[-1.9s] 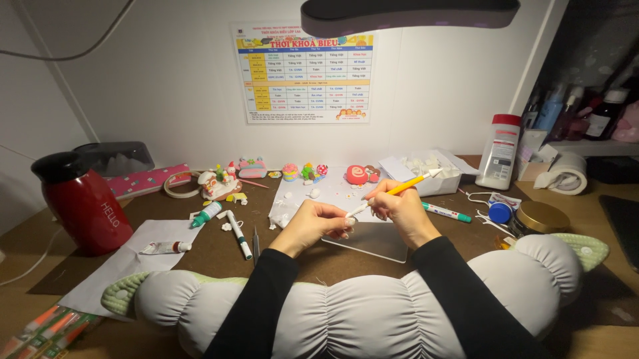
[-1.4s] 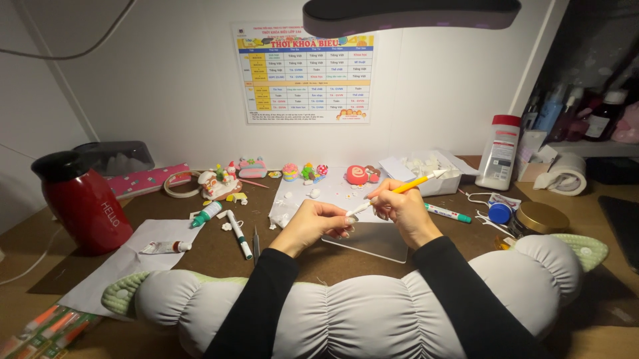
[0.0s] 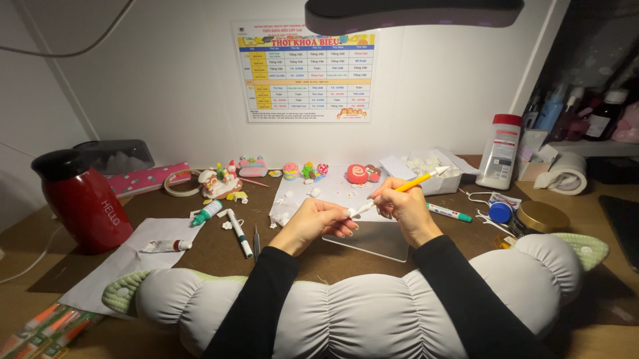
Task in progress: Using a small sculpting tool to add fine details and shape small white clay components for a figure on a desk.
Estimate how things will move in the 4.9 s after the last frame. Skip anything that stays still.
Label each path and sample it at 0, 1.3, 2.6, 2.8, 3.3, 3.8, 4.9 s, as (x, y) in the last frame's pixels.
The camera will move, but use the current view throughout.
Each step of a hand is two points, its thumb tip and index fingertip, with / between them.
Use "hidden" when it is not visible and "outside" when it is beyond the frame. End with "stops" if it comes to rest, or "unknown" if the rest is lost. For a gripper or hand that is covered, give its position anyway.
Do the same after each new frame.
small white clay piece: (351, 213) (348, 219) (340, 207) (341, 206) (335, 198) (334, 199) (339, 209)
left hand: (349, 215)/(354, 217) (345, 213)/(349, 222) (341, 209)/(343, 205) (343, 208)/(343, 201) (336, 196)/(341, 202) (336, 199)/(339, 203) (339, 209)/(340, 211)

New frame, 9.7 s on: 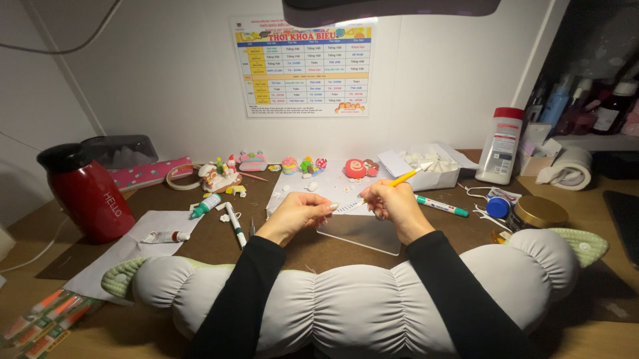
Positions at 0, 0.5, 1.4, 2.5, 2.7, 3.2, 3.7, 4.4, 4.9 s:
yellow sculpting tool with white tips: (388, 185) (387, 186) (388, 185) (388, 185) (388, 185) (387, 186) (374, 191) stops
left hand: (334, 205)/(333, 208) (331, 197)/(332, 208) (335, 209)/(334, 209) (331, 201)/(337, 207) (334, 202)/(332, 207) (332, 195)/(332, 202) stops
right hand: (368, 195)/(364, 195) (367, 194)/(363, 195) (367, 195)/(363, 196) (368, 195)/(364, 196) (367, 195)/(363, 196) (367, 196)/(363, 196) (348, 204)/(345, 197) (345, 201)/(346, 195) (347, 198)/(347, 193)

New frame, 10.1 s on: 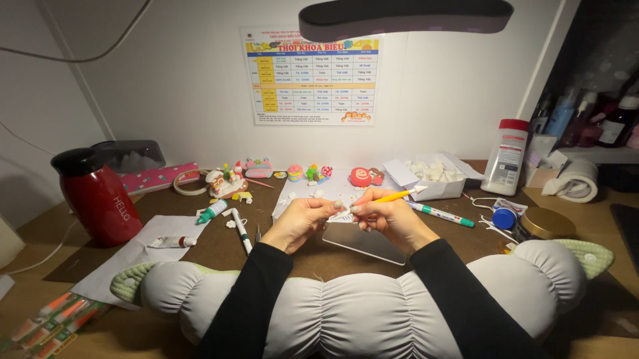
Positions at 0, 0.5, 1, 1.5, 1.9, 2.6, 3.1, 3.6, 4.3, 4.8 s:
yellow sculpting tool with white tips: (383, 199) (384, 198) (385, 199) (385, 198) (382, 201) (383, 200) (382, 201) (379, 203) (361, 224) (361, 222)
small white clay piece: (339, 205) (341, 201) (328, 197) (332, 201) (338, 199) (341, 206) (336, 195) (329, 198) (335, 202) (340, 202)
left hand: (344, 202)/(342, 210) (341, 197)/(344, 198) (327, 190)/(334, 193) (333, 190)/(333, 206) (339, 198)/(334, 212) (345, 204)/(340, 212) (336, 198)/(337, 198) (329, 198)/(330, 214) (333, 203)/(331, 222) (337, 202)/(334, 222)
right hand: (354, 210)/(355, 207) (355, 204)/(357, 200) (355, 205)/(357, 202) (356, 205)/(357, 203) (351, 211)/(352, 207) (354, 207)/(354, 203) (352, 213)/(353, 208) (350, 216)/(351, 213) (337, 223)/(335, 218) (339, 220)/(335, 227)

